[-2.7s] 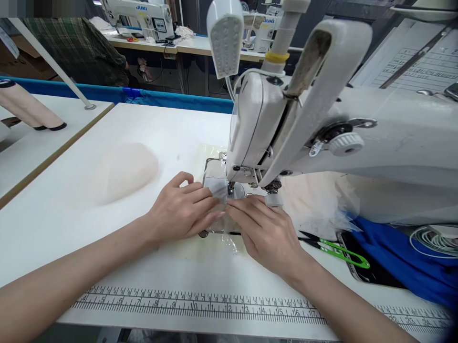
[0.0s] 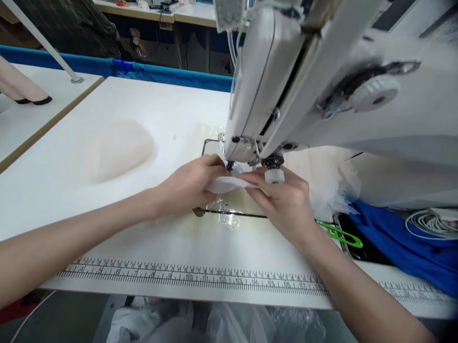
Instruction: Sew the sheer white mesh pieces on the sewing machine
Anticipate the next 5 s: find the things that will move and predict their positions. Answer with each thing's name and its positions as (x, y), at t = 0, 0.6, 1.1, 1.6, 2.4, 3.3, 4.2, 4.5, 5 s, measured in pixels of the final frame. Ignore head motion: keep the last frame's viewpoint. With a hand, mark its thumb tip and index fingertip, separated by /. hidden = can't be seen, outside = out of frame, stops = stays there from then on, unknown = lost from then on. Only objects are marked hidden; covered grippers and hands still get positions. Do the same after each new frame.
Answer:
sheer white mesh piece: (229, 183) (234, 180) (231, 194) (229, 190) (229, 186) (227, 185) (225, 177) (225, 173) (223, 173)
left hand: (217, 186)/(232, 177) (230, 182)/(229, 177) (220, 188)/(231, 187) (220, 202)/(231, 191) (218, 193)/(232, 184) (221, 202)/(231, 192) (223, 198)/(228, 183) (225, 191)/(229, 177) (221, 188)/(220, 171)
right hand: (247, 181)/(240, 181) (244, 173)/(248, 184) (244, 195)/(239, 204) (245, 203)/(235, 205) (250, 196)/(235, 198) (245, 198)/(232, 193) (252, 190)/(234, 185) (250, 186)/(236, 179) (257, 188)/(238, 182)

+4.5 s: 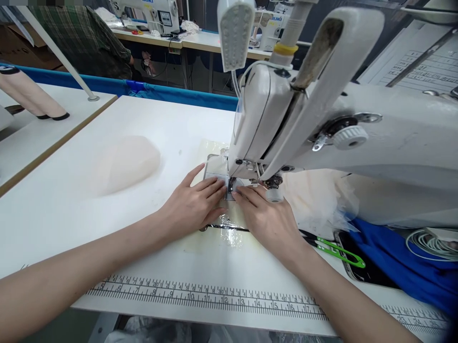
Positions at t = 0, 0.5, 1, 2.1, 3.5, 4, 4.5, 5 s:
sheer white mesh piece: (227, 189) (225, 188) (222, 204) (224, 216) (226, 220) (228, 220) (228, 220) (227, 224)
left hand: (227, 206)/(231, 192) (223, 204)/(223, 187) (221, 213)/(210, 194) (213, 208)/(213, 212) (222, 215)/(225, 214) (222, 216)/(232, 209) (221, 215)/(224, 216) (221, 217)/(223, 220)
right hand: (251, 202)/(237, 195) (258, 205)/(240, 198) (258, 211)/(237, 214) (232, 219)/(232, 204) (235, 224)/(227, 215) (236, 222)/(231, 216) (236, 221)/(232, 216) (238, 220)/(231, 222)

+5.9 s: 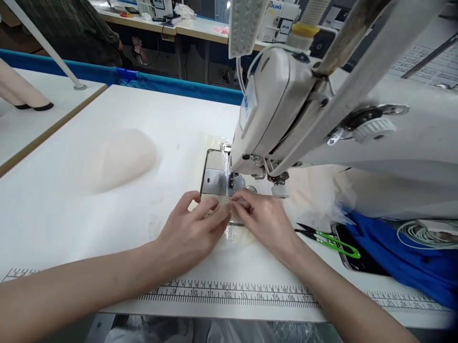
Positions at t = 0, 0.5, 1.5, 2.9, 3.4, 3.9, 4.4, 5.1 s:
sheer white mesh piece: (228, 212) (230, 206) (231, 196) (239, 197) (239, 198) (233, 204) (232, 198) (231, 194)
left hand: (221, 217)/(228, 216) (228, 215)/(234, 204) (232, 216)/(234, 198) (228, 190)/(235, 196) (230, 191)/(229, 204) (224, 214)/(235, 206) (223, 204)/(234, 198) (225, 209)/(231, 199)
right hand: (235, 202)/(232, 202) (245, 206)/(234, 195) (243, 199)/(238, 185) (248, 203)/(243, 198) (250, 196)/(244, 197) (251, 209)/(239, 209) (250, 203)/(239, 201) (250, 206)/(234, 199)

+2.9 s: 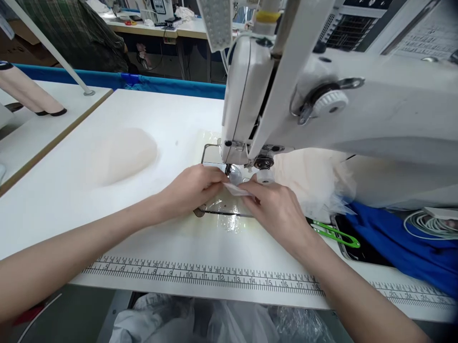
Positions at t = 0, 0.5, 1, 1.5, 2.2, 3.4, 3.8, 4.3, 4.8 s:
sheer white mesh piece: (233, 188) (233, 188) (227, 194) (227, 189) (225, 185) (225, 181) (226, 180) (214, 183) (217, 186)
left hand: (222, 180)/(230, 187) (224, 181)/(223, 194) (218, 203)/(230, 196) (217, 194)/(229, 189) (219, 198)/(226, 190) (219, 192)/(227, 182) (213, 185)/(214, 173) (209, 179)/(208, 169) (223, 199)/(226, 184)
right hand: (242, 193)/(238, 189) (244, 186)/(239, 188) (244, 199)/(233, 199) (244, 193)/(234, 192) (244, 197)/(230, 190) (247, 192)/(232, 182) (252, 189)/(242, 185) (255, 197)/(232, 195) (244, 201)/(225, 197)

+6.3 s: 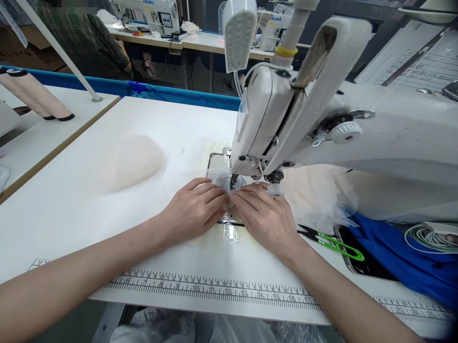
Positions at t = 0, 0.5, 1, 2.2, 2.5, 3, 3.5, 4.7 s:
sheer white mesh piece: (223, 189) (222, 190) (223, 191) (224, 186) (224, 183) (224, 184) (208, 210) (204, 232)
left hand: (224, 206)/(229, 199) (225, 212)/(234, 199) (224, 213)/(233, 200) (226, 213)/(232, 201) (226, 206)/(232, 194) (220, 191)/(225, 182) (199, 193)/(192, 208) (216, 224)/(215, 232)
right hand: (245, 200)/(232, 199) (241, 205)/(232, 208) (235, 212)/(231, 206) (253, 205)/(236, 200) (251, 199)/(235, 193) (255, 199)/(240, 191) (237, 223)/(217, 196) (232, 224)/(218, 224)

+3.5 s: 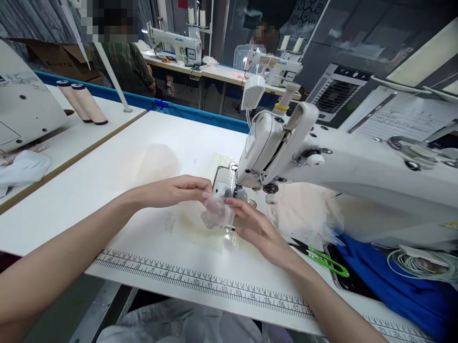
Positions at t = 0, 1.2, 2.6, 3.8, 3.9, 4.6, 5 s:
sheer white mesh piece: (216, 210) (209, 226) (206, 234) (165, 244) (141, 244) (137, 163) (142, 162)
left hand: (212, 194)/(203, 206) (223, 221)/(220, 229) (222, 237)/(217, 237) (177, 232)/(177, 231) (141, 222)/(142, 221) (148, 142)/(150, 141) (149, 138)/(149, 134)
right hand: (238, 224)/(224, 200) (235, 223)/(224, 220) (241, 218)/(232, 219) (205, 224)/(210, 230) (195, 215)/(201, 223) (171, 155)/(174, 155) (177, 160)/(174, 153)

